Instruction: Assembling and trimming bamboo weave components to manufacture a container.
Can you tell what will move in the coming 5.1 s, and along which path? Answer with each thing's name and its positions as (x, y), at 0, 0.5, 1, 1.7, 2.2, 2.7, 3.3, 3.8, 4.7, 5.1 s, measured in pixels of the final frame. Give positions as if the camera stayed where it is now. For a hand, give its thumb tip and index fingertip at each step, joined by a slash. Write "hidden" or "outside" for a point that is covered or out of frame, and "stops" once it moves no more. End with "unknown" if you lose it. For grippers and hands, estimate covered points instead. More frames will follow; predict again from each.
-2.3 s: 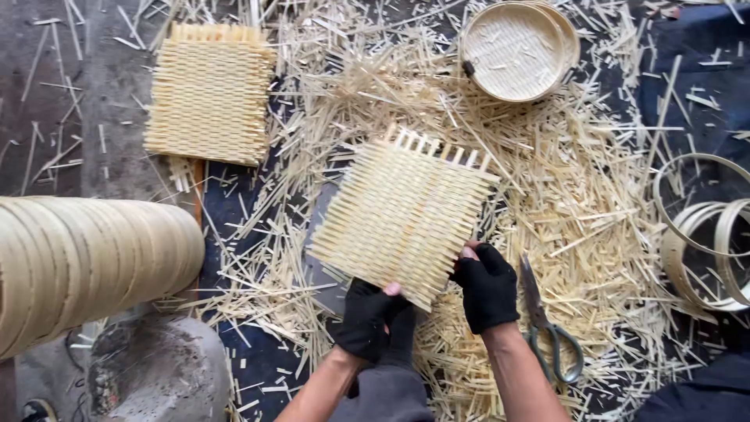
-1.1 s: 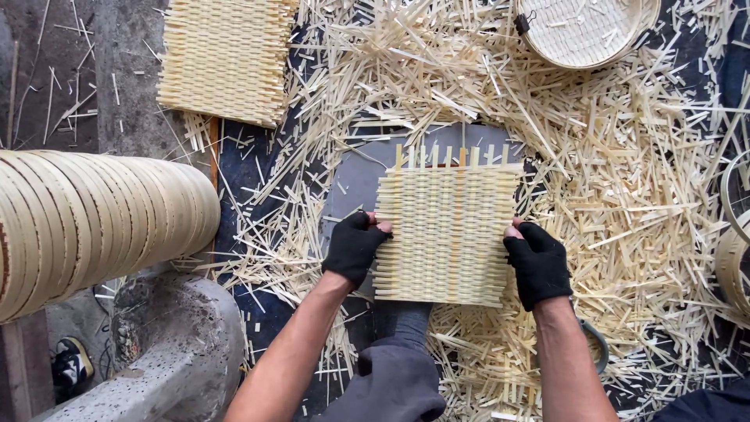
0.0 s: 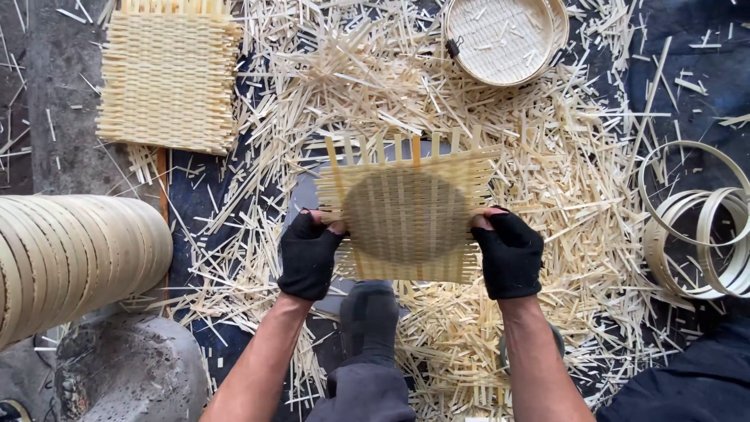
woven bamboo mat: (407, 213) (407, 218) (402, 230) (396, 237) (395, 237) (382, 225) (392, 214) (392, 208) (396, 210) (383, 217)
thin bamboo hoop: (695, 193) (695, 193) (695, 193) (695, 193) (695, 193) (695, 193) (695, 193) (695, 193) outside (422, 211)
left hand: (341, 225)/(337, 221) (338, 228)/(336, 224) (337, 235)/(335, 232) (342, 235)/(340, 238) (341, 218)/(334, 202) (394, 249)/(376, 204) (396, 272)/(392, 213) (396, 280)/(394, 215) (403, 237)/(396, 207) (369, 225)/(364, 197)
right hand: (476, 223)/(479, 215) (473, 222)/(476, 215) (464, 226)/(464, 221) (452, 227)/(454, 225) (446, 249)/(446, 255) (410, 280)/(404, 291) (412, 265)/(403, 232) (399, 278)/(399, 232) (697, 224)/(704, 217) (472, 253)/(466, 241)

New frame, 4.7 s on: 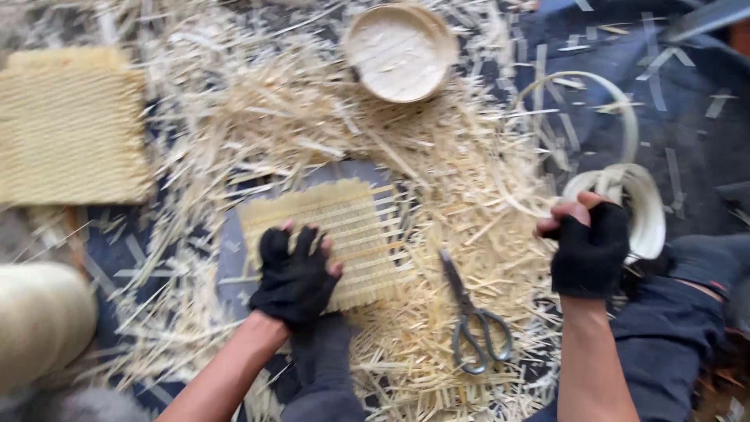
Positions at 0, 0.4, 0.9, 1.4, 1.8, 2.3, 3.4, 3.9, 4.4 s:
woven bamboo mat: (325, 244) (312, 253) (312, 253) (312, 253) (312, 253) (316, 252) (336, 274) (318, 248) (318, 243)
thin bamboo hoop: (574, 141) (338, 237) (310, 261) (303, 256) (306, 256) (311, 257) (337, 286) (317, 256) (317, 252)
left hand: (337, 268)/(325, 241) (296, 264)/(288, 238) (267, 278)/(262, 264) (260, 270)/(258, 255) (263, 266)/(259, 254) (264, 266)/(259, 252) (283, 281)/(279, 266) (275, 215)/(269, 223) (274, 214)/(263, 220)
right hand: (576, 206)/(580, 199) (403, 270)/(397, 260) (377, 240)/(378, 228) (365, 236)/(367, 233) (368, 233)/(370, 231) (370, 235)/(376, 235) (383, 261)/(387, 251) (343, 224)/(341, 210) (354, 199)/(355, 202)

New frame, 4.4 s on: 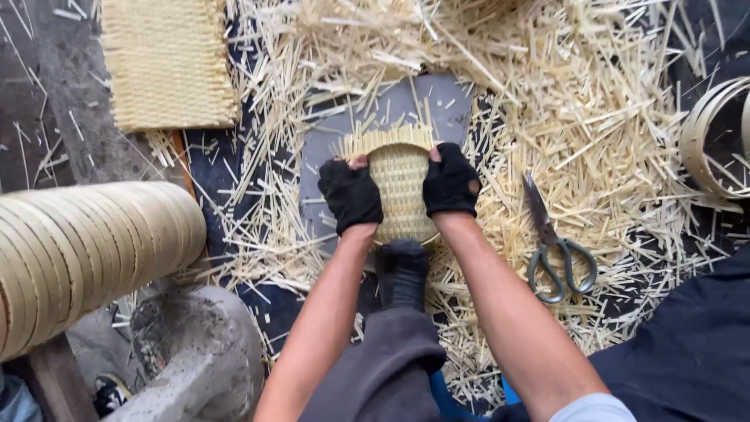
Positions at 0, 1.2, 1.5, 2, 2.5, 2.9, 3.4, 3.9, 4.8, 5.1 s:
woven bamboo mat: (400, 188) (404, 197) (403, 198) (403, 197) (402, 197) (400, 207) (389, 178) (397, 200) (411, 203) (384, 198)
thin bamboo hoop: (400, 195) (404, 203) (402, 200) (403, 196) (402, 197) (401, 207) (390, 179) (399, 202) (413, 202) (390, 197)
left hand: (358, 158)/(348, 164) (385, 164)/(383, 146) (383, 151)/(383, 151) (386, 140)/(381, 150) (379, 137)/(374, 145) (379, 150)/(375, 155) (345, 168)/(337, 167) (363, 167)/(360, 164) (341, 151)/(361, 162) (348, 178)/(319, 157)
right hand: (437, 144)/(437, 147) (432, 157)/(437, 130) (414, 157)/(418, 132) (408, 134)/(412, 147) (407, 128)/(413, 139) (406, 137)/(412, 149) (430, 216)/(419, 230) (424, 152)/(430, 159) (464, 168)/(442, 173) (403, 208)/(407, 153)

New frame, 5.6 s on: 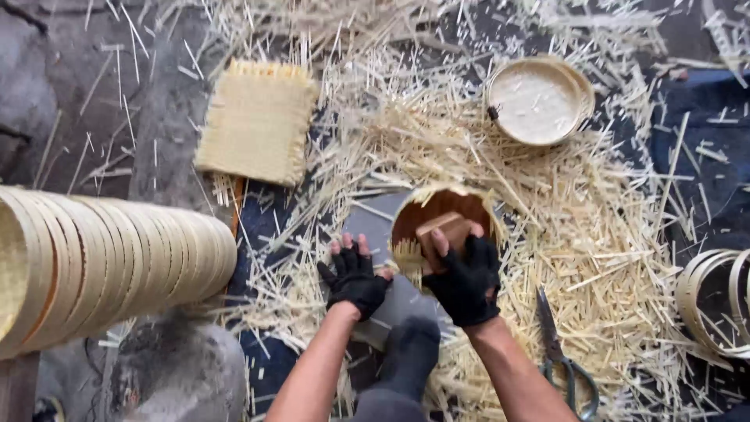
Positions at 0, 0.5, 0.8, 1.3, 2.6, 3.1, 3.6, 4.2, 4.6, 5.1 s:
woven bamboo mat: (412, 246) (419, 247) (471, 270) outside outside outside outside outside outside outside
thin bamboo hoop: (445, 238) (452, 238) (474, 271) outside (372, 418) outside outside outside outside outside
round wooden mold with block handle: (445, 234) (451, 235) (492, 264) hidden (375, 414) outside outside outside outside outside
large metal scissors: (558, 358) (558, 358) (558, 358) (558, 358) (543, 373) (497, 408) (509, 417) (459, 397) (475, 383) (496, 407)
left hand: (391, 271)/(359, 235) (396, 269)/(365, 232) (405, 268)/(371, 225) outside/(381, 362) outside/(387, 404) outside outside outside outside outside
right hand: (431, 262)/(436, 232) (435, 264)/(440, 228) (487, 284)/(499, 246) outside outside outside outside outside outside outside

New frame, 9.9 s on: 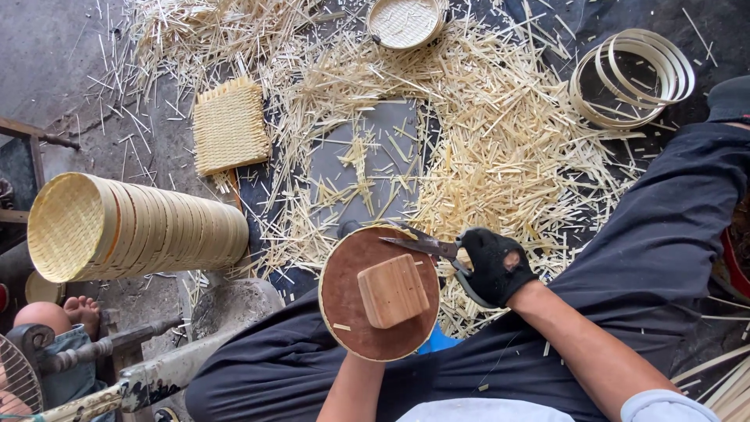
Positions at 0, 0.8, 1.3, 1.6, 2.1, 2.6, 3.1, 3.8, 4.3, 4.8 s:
round wooden mold with block handle: hidden hidden hidden hidden hidden hidden hidden (448, 294) (449, 276) (445, 283)
large metal scissors: (448, 251) (451, 247) (462, 245) (454, 248) (463, 252) (459, 255) (497, 193) stops
right hand: (456, 270)/(462, 243) (460, 262)/(465, 238) (473, 263)/(481, 243) (466, 262)/(472, 238) (476, 259)/(484, 254) (474, 260)/(476, 243) (474, 231)/(483, 217) (461, 262)/(453, 251) (492, 240)/(481, 232) (468, 253)/(459, 236)

